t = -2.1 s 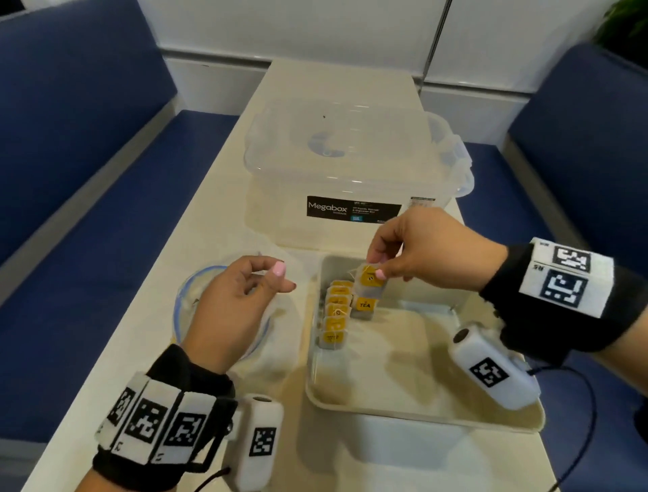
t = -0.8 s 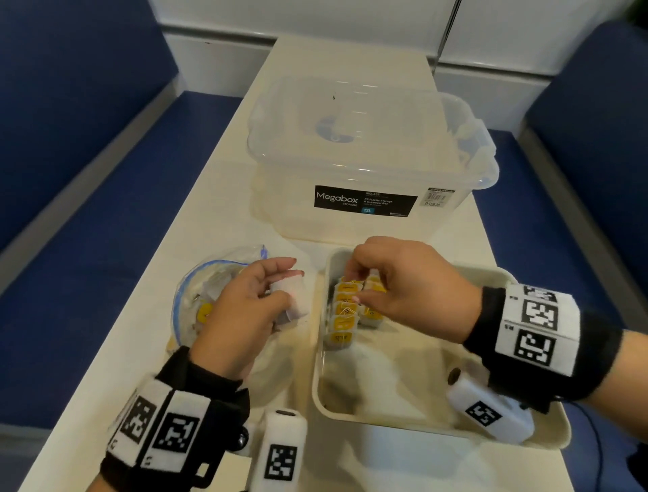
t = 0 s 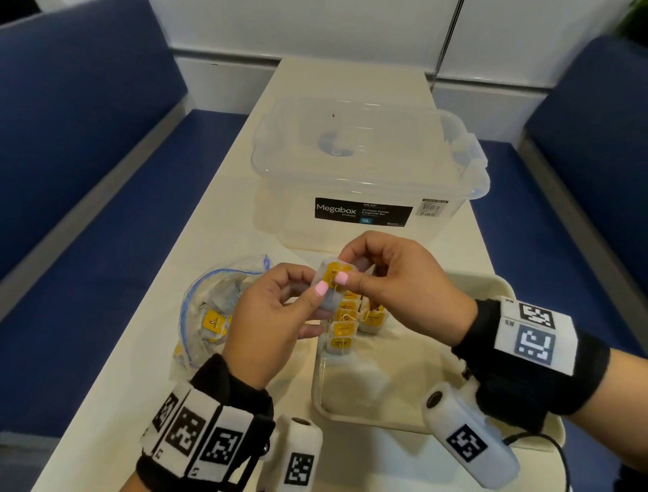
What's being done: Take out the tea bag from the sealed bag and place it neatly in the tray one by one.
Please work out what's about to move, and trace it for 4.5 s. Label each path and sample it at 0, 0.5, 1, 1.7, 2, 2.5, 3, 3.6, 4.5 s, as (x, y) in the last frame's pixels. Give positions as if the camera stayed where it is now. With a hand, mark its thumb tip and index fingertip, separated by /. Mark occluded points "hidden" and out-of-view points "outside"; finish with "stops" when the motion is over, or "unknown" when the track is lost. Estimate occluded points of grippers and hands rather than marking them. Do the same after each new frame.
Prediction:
tea bag with yellow tag: (332, 280) (360, 270) (376, 328) (370, 331) stops
left hand: (327, 281)/(321, 281) (326, 271)/(319, 249) (290, 291)/(287, 274) (280, 293)/(278, 276) (217, 311)/(222, 307) (207, 335)/(201, 284) (201, 339)/(204, 292) (202, 340)/(195, 290) (220, 289)/(218, 285)
right hand: (331, 273)/(340, 269) (367, 261)/(367, 254) (382, 315)/(383, 316) (371, 323)/(375, 308) (343, 298)/(352, 285) (238, 306)/(254, 310) (239, 296)/(247, 294) (223, 298)/(239, 297) (239, 252)/(239, 257)

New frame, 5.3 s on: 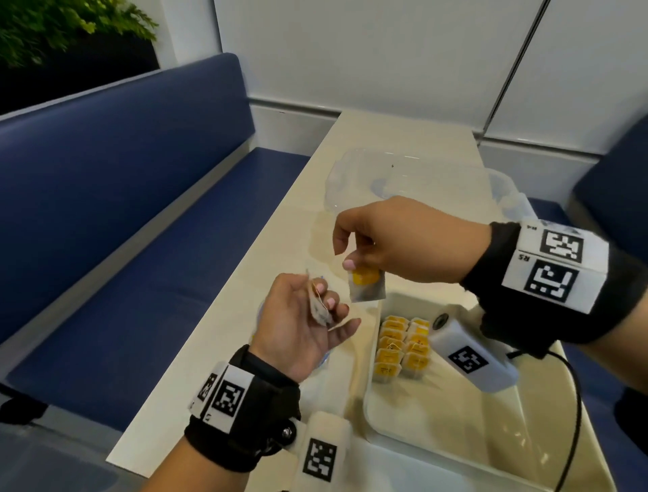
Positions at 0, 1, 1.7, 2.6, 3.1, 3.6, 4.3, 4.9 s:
tea bag with yellow tag: (367, 284) (432, 321) (415, 370) stops
tea bag with yellow tag: (319, 303) (331, 322) (321, 323) (363, 299) (432, 299) (456, 303) (455, 344) (446, 342)
left hand: (314, 274)/(320, 291) (336, 289)/(346, 300) (324, 298)/(353, 283) (384, 280)/(394, 255) (454, 297)/(432, 248) (447, 315)/(437, 281) (384, 382)/(358, 394) (385, 381)/(360, 395)
right hand: (337, 259)/(335, 251) (432, 317)/(437, 313) (426, 360)/(429, 362) (419, 275)/(416, 273) (435, 275)/(439, 281) (465, 289)/(469, 289) (467, 323)/(467, 329) (456, 320)/(454, 327)

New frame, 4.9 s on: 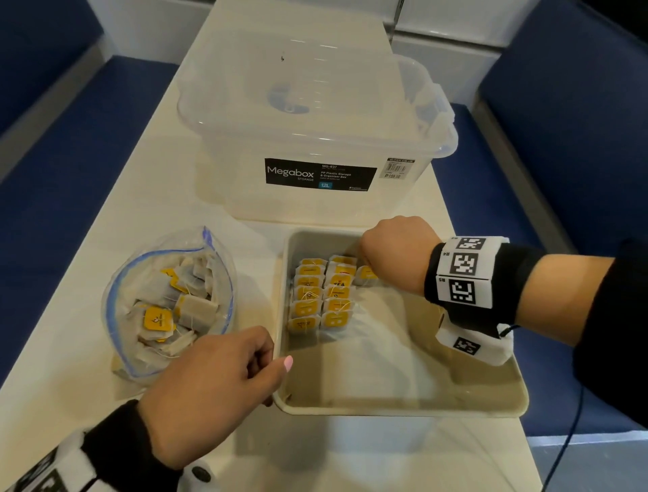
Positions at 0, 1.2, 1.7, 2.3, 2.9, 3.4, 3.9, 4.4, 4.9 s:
tea bag with yellow tag: hidden hidden hidden hidden hidden (130, 255) (118, 251) (151, 235) (174, 187)
tea bag with yellow tag: hidden hidden hidden (103, 315) (116, 317) (115, 297) (121, 286) (149, 280) (149, 273)
left hand: (295, 349)/(266, 373) (141, 333)/(124, 289) (122, 321)/(117, 286) (117, 322)/(110, 288) (108, 337)/(112, 271) (118, 293)/(110, 257) (86, 267)/(148, 252) (101, 256)/(154, 238) (130, 255)/(130, 242)
right hand: (375, 251)/(374, 258) (181, 311)/(190, 299) (169, 290)/(179, 289) (152, 262)/(151, 277) (164, 284)/(190, 285) (151, 251)/(151, 229) (122, 248)/(113, 200) (157, 236)/(147, 211) (179, 186)/(178, 173)

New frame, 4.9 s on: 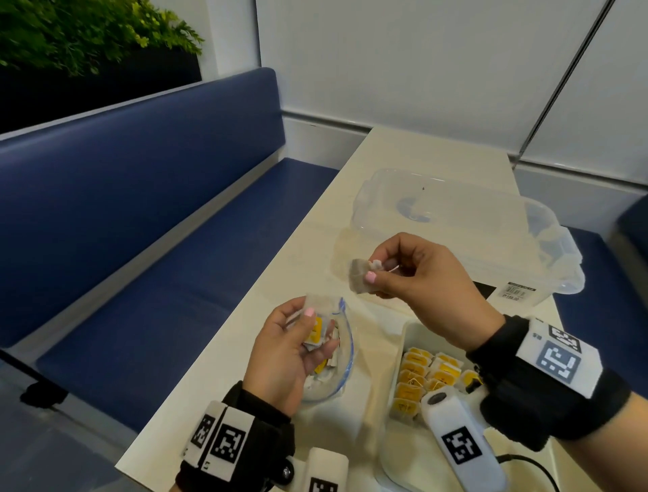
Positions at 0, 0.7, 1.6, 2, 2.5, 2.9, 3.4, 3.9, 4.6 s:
tea bag with yellow tag: (363, 276) (351, 295) (379, 294) (398, 304) (430, 328) (505, 368) (480, 391) (470, 388) (476, 396)
tea bag with yellow tag: (319, 323) (343, 338) (370, 336) (372, 334) (408, 378) (394, 363) (377, 346) (390, 349) (409, 356)
left hand: (312, 307)/(314, 299) (346, 309)/(365, 292) (375, 306)/(388, 304) (404, 314)/(399, 306) (421, 344)/(428, 332) (381, 333)/(397, 309) (363, 326)/(380, 301) (377, 335)/(393, 308) (389, 341)/(408, 312)
right hand: (364, 275)/(371, 269) (360, 332)/(350, 318) (365, 269)/(368, 272) (380, 277)/(386, 280) (415, 296)/(422, 298) (498, 352)/(499, 349) (488, 382)/(481, 384) (478, 371)/(471, 375) (450, 330)/(449, 332)

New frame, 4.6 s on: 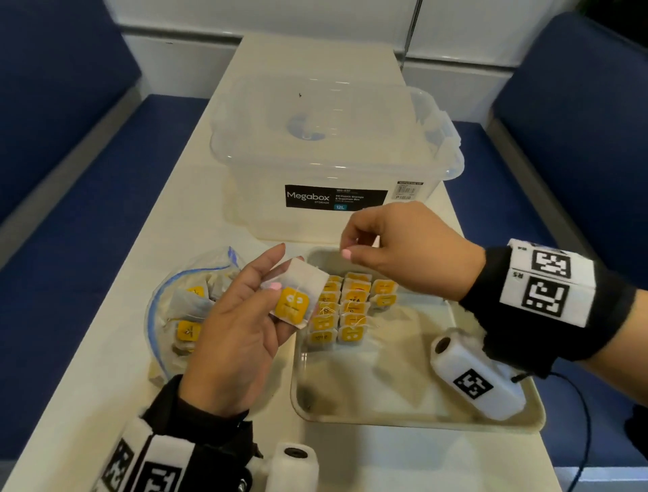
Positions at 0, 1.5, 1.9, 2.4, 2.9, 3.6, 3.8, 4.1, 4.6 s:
tea bag with yellow tag: (298, 293) (299, 269) (343, 252) (386, 310) (377, 305) (381, 317) stops
tea bag with yellow tag: hidden (309, 313) (260, 304) (233, 301) (237, 303) (275, 297) (282, 317) (280, 315) (226, 265)
left hand: (278, 282)/(292, 243) (293, 291)/(312, 264) (231, 287)/(255, 260) (211, 285)/(230, 259) (215, 296)/(233, 265) (243, 282)/(246, 241) (252, 283)/(270, 248) (274, 297)/(289, 274) (199, 257)/(233, 225)
right hand: (342, 249)/(341, 252) (307, 257)/(298, 212) (346, 231)/(345, 227) (391, 299)/(391, 299) (384, 294)/(386, 294) (304, 261)/(296, 257) (264, 289)/(250, 272) (266, 278)/(266, 284) (234, 380)/(239, 337)

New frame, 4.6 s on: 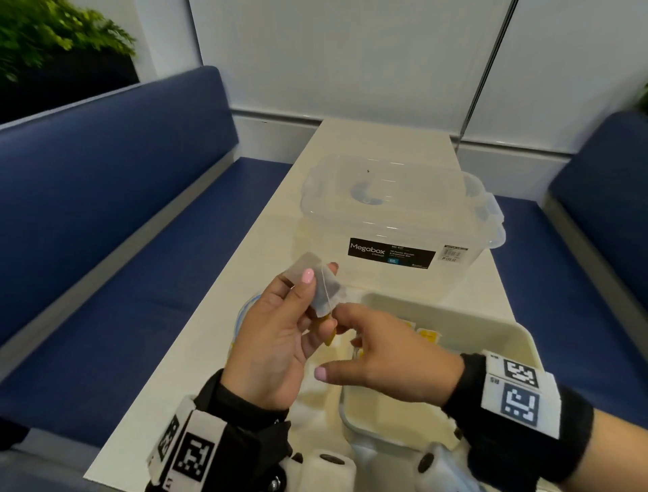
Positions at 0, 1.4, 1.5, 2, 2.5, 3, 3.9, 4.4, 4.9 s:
tea bag with yellow tag: (317, 284) (340, 311) (336, 316) (325, 280) (331, 281) (349, 299) (344, 314) (356, 320) (366, 319)
left hand: (307, 274)/(323, 259) (308, 283)/(308, 273) (300, 284)/(323, 293) (310, 275)/(320, 263) (336, 274)/(336, 264) (337, 276)/(355, 274) (359, 317)/(353, 293) (371, 319)/(359, 298) (379, 321)/(367, 305)
right hand: (308, 370)/(317, 337) (334, 295)/(319, 290) (334, 296)/(320, 288) (323, 320)/(329, 318) (322, 320)/(334, 322) (346, 287)/(367, 282) (344, 296)/(362, 275) (349, 295)/(358, 294) (368, 289)/(373, 292)

